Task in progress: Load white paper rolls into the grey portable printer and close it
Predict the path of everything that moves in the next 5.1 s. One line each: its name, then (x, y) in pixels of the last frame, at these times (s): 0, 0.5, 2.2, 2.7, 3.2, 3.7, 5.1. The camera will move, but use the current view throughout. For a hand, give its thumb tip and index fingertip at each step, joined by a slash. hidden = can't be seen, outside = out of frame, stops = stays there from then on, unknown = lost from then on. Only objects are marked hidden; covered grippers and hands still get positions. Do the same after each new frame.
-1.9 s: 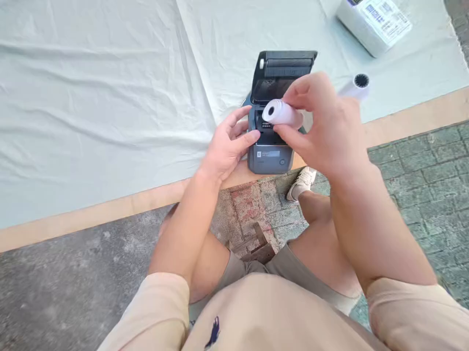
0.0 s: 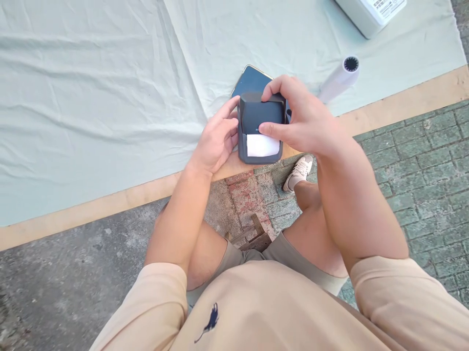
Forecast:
white paper roll with narrow core: (262, 145) (261, 147) (262, 121) (265, 128) (411, 45) (370, 73) (379, 69)
white paper roll with wide black core: (339, 79) (339, 79) (339, 79) (339, 79) (339, 79) (339, 79) (266, 111)
left hand: (242, 119)/(246, 99) (242, 120)/(240, 98) (245, 127)/(238, 93) (244, 136)/(240, 98) (245, 131)/(242, 99) stops
right hand: (264, 125)/(258, 106) (282, 136)/(261, 104) (303, 59)/(277, 104) (274, 125)/(259, 111) (399, 53)/(388, 28) (359, 93)/(373, 57) (268, 118)/(247, 97)

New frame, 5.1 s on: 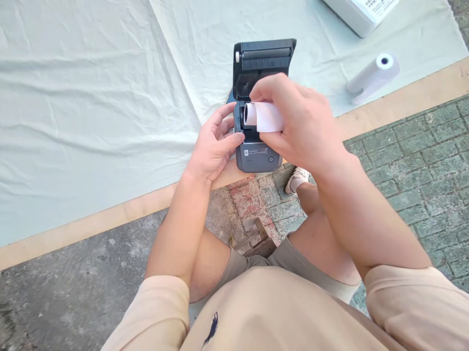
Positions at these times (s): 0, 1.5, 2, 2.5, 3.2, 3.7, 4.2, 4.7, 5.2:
white paper roll with narrow core: (372, 77) (372, 77) (372, 77) (372, 77) (372, 77) (372, 77) (372, 77) (372, 77) (437, 21)
white paper roll with wide black core: (262, 116) (261, 154) (260, 155) (261, 156) (261, 135) (344, 71) (334, 74) (326, 77) (326, 77)
left hand: (243, 137)/(237, 105) (253, 157)/(247, 104) (239, 128)/(240, 105) (241, 135)/(234, 104) (244, 142)/(238, 103) (244, 140)/(238, 105) stops
right hand: (264, 124)/(242, 103) (273, 95)/(270, 70) (255, 134)/(251, 106) (268, 148)/(259, 105) (263, 135)/(247, 114) (333, 71)/(325, 58) unknown

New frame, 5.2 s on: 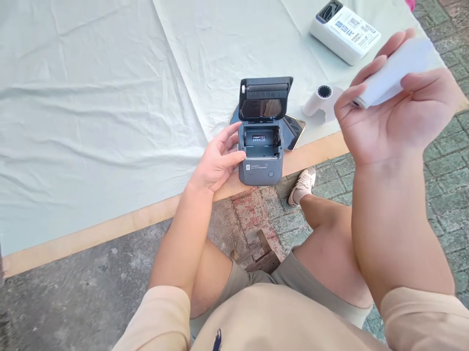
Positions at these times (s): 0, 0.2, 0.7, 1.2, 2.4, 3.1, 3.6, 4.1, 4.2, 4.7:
white paper roll with narrow core: (396, 74) (269, 130) (260, 139) (252, 149) (261, 173) (263, 175) (265, 156) (259, 154) (258, 155) (384, 101)
left hand: (250, 157)/(245, 125) (251, 157)/(244, 127) (252, 156)/(244, 126) (247, 141)/(246, 125) (248, 142)/(251, 127) (246, 149)/(242, 125) (252, 152)/(244, 124) (244, 157)/(243, 123) stops
right hand: (263, 134)/(269, 113) (264, 139)/(255, 120) (268, 143)/(257, 141) (254, 150)/(248, 164) (261, 144)/(251, 127) (272, 159)/(258, 124) unknown

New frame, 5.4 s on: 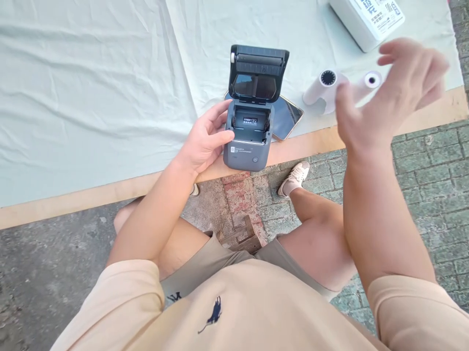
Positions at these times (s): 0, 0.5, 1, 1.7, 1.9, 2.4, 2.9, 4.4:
grey portable printer: (250, 125) (251, 127) (251, 126) (249, 133) (247, 131) (252, 129) (249, 135) (252, 130)
white paper roll with wide black core: (321, 88) (389, 58) (326, 94) (250, 123) (242, 127) (249, 136) (244, 155) (247, 134)
left hand: (232, 138)/(233, 103) (231, 139)/(233, 102) (232, 138)/(235, 104) (234, 140)/(238, 106) (231, 132)/(238, 106) (238, 154)/(238, 104) (239, 142)/(244, 104) (239, 140)/(237, 108)
right hand: (333, 102)/(367, 58) (350, 82)/(378, 43) (329, 103)/(324, 72) (256, 127)/(239, 126) (246, 129)/(237, 141) (278, 114)/(281, 75) (238, 138)/(244, 112) (237, 132)/(239, 108)

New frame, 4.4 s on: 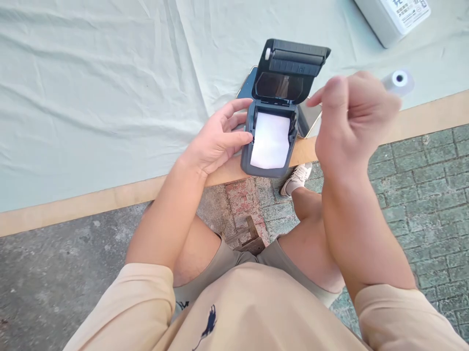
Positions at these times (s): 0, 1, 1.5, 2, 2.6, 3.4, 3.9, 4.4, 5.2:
white paper roll with narrow core: (396, 84) (396, 84) (396, 84) outside (269, 129) (270, 157) (270, 157) (269, 161) (272, 133)
white paper roll with wide black core: (271, 134) (368, 63) (346, 81) stops
left hand: (258, 140)/(252, 105) (258, 138)/(251, 104) (255, 139)/(250, 104) (257, 139)/(252, 103) (258, 135)/(255, 105) (263, 156)/(264, 106) (252, 128)/(257, 107) (256, 138)/(250, 104) (260, 142)/(251, 105)
right hand: (254, 131)/(256, 104) (300, 85)/(310, 56) (377, 81)/(430, 62) (426, 79)/(423, 44) (272, 130)/(263, 139) (302, 112)/(297, 72) (266, 131)/(267, 98) unknown

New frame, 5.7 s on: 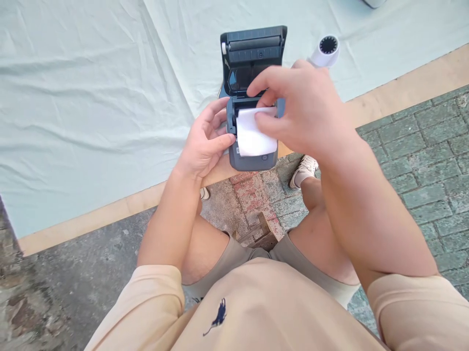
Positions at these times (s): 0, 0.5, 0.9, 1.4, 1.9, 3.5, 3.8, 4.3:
white paper roll with narrow core: (256, 126) (253, 128) (250, 128) (425, 24) (360, 57) stops
white paper roll with wide black core: (324, 53) (324, 53) (324, 53) (324, 53) (324, 53) (257, 124) (249, 129) (257, 132)
left hand: (243, 135)/(232, 100) (233, 145)/(232, 102) (236, 145)/(234, 102) (239, 142)/(235, 101) (237, 139)/(232, 99) (239, 142)/(235, 101) (233, 128)/(238, 100) (249, 158)/(241, 99)
right hand: (260, 118)/(241, 102) (271, 120)/(248, 118) (270, 129)/(244, 111) (393, 53)/(414, 32) (348, 83)/(381, 8) (259, 119)/(239, 118) (250, 136)/(252, 152) (279, 70)/(279, 14)

